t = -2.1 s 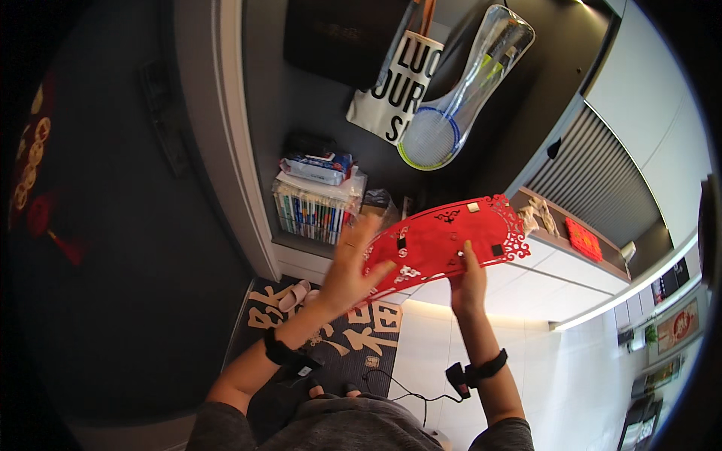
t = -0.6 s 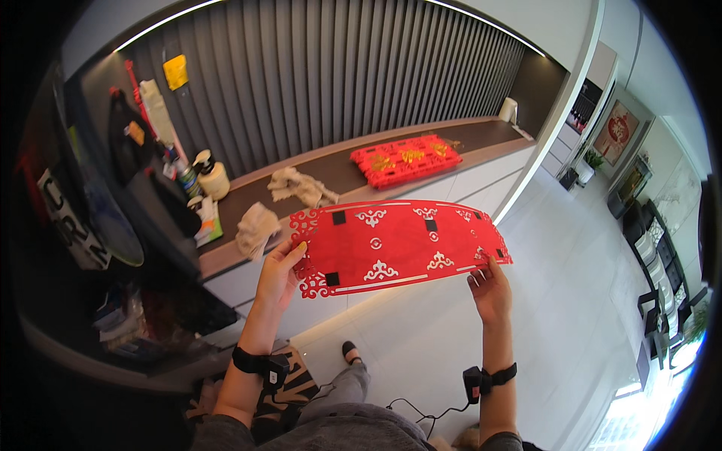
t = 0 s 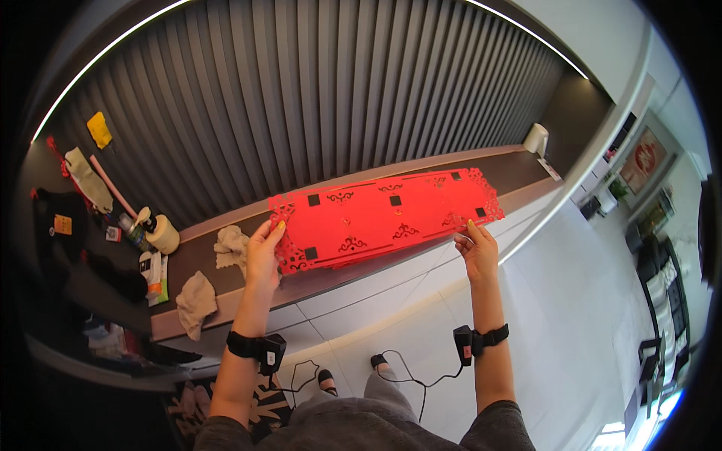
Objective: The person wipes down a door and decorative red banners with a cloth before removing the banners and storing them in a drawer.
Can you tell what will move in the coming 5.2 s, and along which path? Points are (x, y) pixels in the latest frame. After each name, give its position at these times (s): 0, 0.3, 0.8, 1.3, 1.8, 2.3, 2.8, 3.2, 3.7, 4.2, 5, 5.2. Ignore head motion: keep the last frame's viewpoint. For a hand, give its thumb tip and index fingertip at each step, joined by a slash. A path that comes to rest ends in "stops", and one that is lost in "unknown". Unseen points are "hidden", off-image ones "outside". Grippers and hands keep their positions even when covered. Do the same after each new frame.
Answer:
red rectangular banner with gold characters: (387, 219) (394, 180) (391, 219) (385, 233) (384, 231) (387, 231) (385, 235) (388, 237) (384, 230) (384, 230) hidden hidden
left hand: (279, 224)/(284, 217) (289, 212)/(291, 202) (301, 255)/(301, 233) (296, 259)/(301, 244) (304, 258)/(306, 244) (324, 254)/(314, 232) unknown
right hand: (473, 224)/(469, 226) (480, 190)/(475, 186) (500, 189)/(468, 188) (476, 215)/(473, 216) (475, 212)/(472, 211) (469, 213)/(477, 193) (420, 236)/(421, 213) (424, 238)/(426, 214) (302, 352)/(297, 327) outside/(164, 445) unknown

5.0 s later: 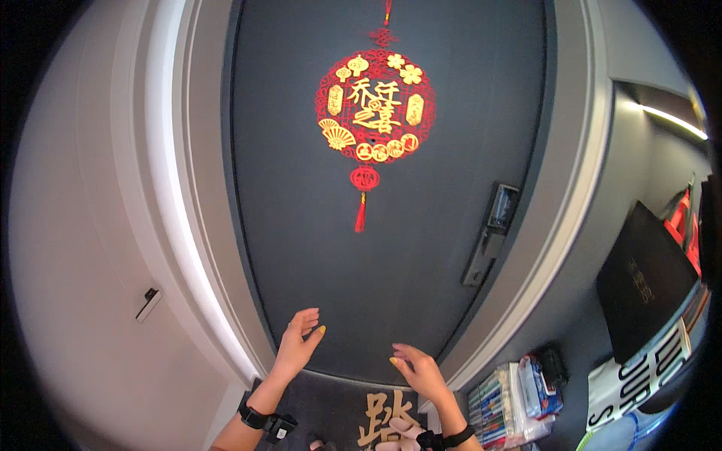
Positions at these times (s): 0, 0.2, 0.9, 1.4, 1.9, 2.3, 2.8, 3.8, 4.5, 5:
round red and gold hanging ornament: (375, 106) (375, 106) (375, 106) (389, 116) (392, 117) (393, 118) (389, 118) (389, 120) (391, 122) (389, 116)
left hand: (323, 329)/(316, 311) (319, 265)/(315, 248) (350, 102)/(350, 87) (343, 81)/(340, 65) (340, 64)/(336, 52) (339, 60)/(332, 51) (345, 63)/(339, 57) (375, 10)/(376, 6) (371, 4)/outside (382, 9)/(380, 0)
right hand: (395, 360)/(398, 346) (381, 290)/(383, 274) (373, 53)/(377, 55) outside outside outside outside outside (384, 3)/outside (393, 5)/(391, 7)

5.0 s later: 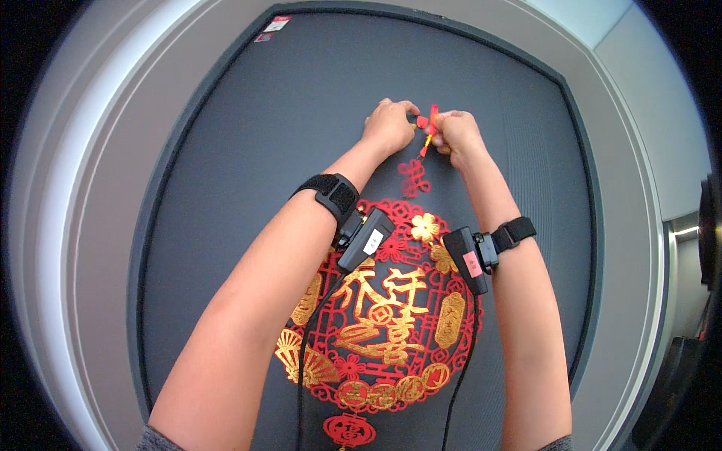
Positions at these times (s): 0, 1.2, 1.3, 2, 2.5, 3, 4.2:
left hand: (411, 126)/(408, 111) (471, 131)/(460, 140) (475, 134)/(461, 141) (492, 147)/(500, 138) (498, 147)/(508, 142) (502, 153)/(517, 145) (500, 155)/(512, 145)
right hand: (433, 119)/(429, 122) (467, 112)/(463, 111) (477, 115)/(473, 112) (503, 156)/(519, 158) (510, 156)/(523, 156) (513, 158)/(522, 156) (512, 162)/(516, 157)

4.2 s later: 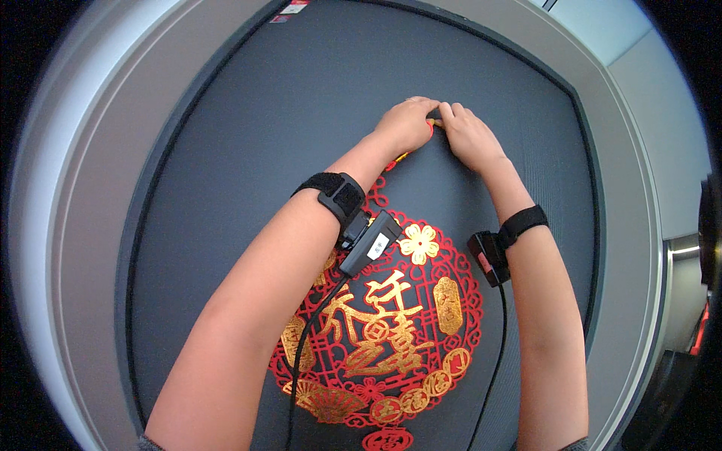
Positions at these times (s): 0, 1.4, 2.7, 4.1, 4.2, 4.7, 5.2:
left hand: (428, 120)/(436, 103) (334, 131)/(340, 160) unknown
right hand: (444, 121)/(446, 113) (417, 267)/(417, 264) unknown

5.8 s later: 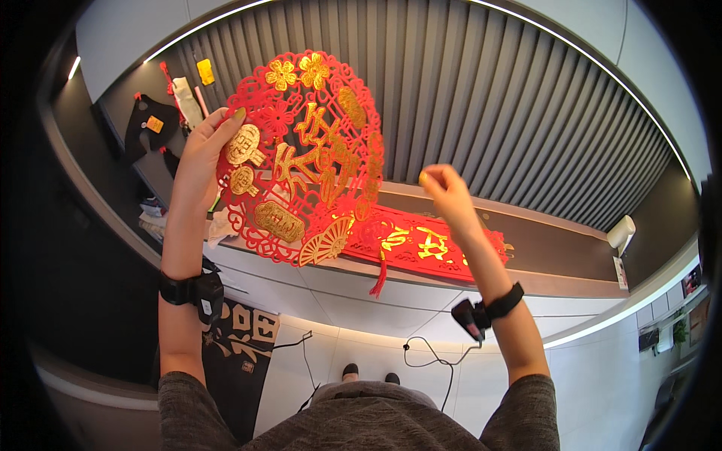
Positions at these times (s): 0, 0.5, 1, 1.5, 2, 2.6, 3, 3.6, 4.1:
red rectangular banner with gold characters: (408, 241) (408, 241) (408, 241) (408, 241) (408, 241) (408, 241) (401, 240) (403, 243) (397, 263)
round red and gold hanging ornament: (300, 158) (254, 165) (247, 149) (333, 184) (398, 237) (398, 242) (396, 242) (397, 244) (397, 263)
left hand: (239, 113)/(248, 112) (213, 101)/(221, 97) (195, 102)/(208, 93) (274, 134)/(284, 130) (335, 210)/(343, 209) (330, 218)/(318, 210) (310, 213)/(300, 213) (317, 233)/(313, 219) (310, 254)/(307, 237)
right hand: (425, 165)/(428, 163) (343, 233)/(326, 239) (317, 217)/(303, 222) (403, 253)/(411, 237) (449, 283)/(472, 267) (479, 288)/(479, 290) (490, 274)/(475, 283) (467, 275)/(461, 278) (463, 294)/(455, 287)

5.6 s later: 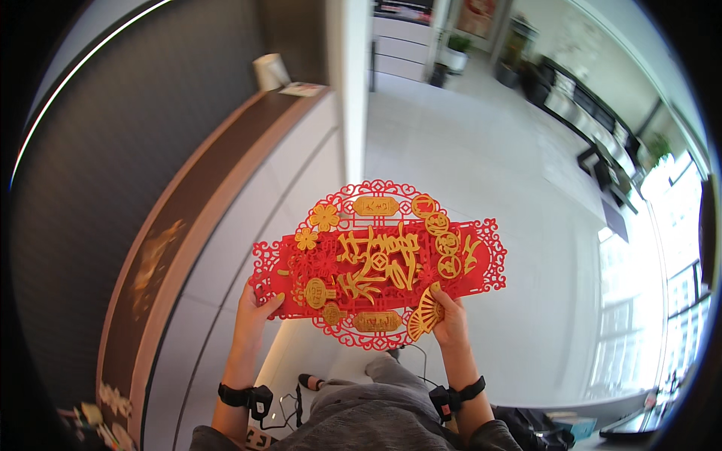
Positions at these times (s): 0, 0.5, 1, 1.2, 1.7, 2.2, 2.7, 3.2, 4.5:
red rectangular banner with gold characters: (379, 268) (377, 275) (402, 277) (394, 283) (385, 280) (384, 285) (390, 274) (389, 270) (380, 251)
round red and gold hanging ornament: (376, 263) (379, 266) (401, 260) (393, 270) (380, 275) (381, 275) (374, 271) (375, 267) (366, 241)
left hand: (281, 296)/(269, 273) (244, 312)/(270, 304) (328, 339)/(374, 308) (320, 326)/(353, 300) (330, 311)/(339, 295) (339, 308)/(339, 293) (329, 301)/(330, 286) (332, 296)/(332, 283) (326, 266)/(331, 257)
right hand: (435, 290)/(436, 276) (437, 295)/(435, 281) (460, 288)/(455, 276) (451, 293)/(448, 281) (433, 303)/(432, 292) (433, 301)/(430, 291) (428, 292)/(424, 286) (428, 293)/(423, 286) (492, 337)/(484, 356)

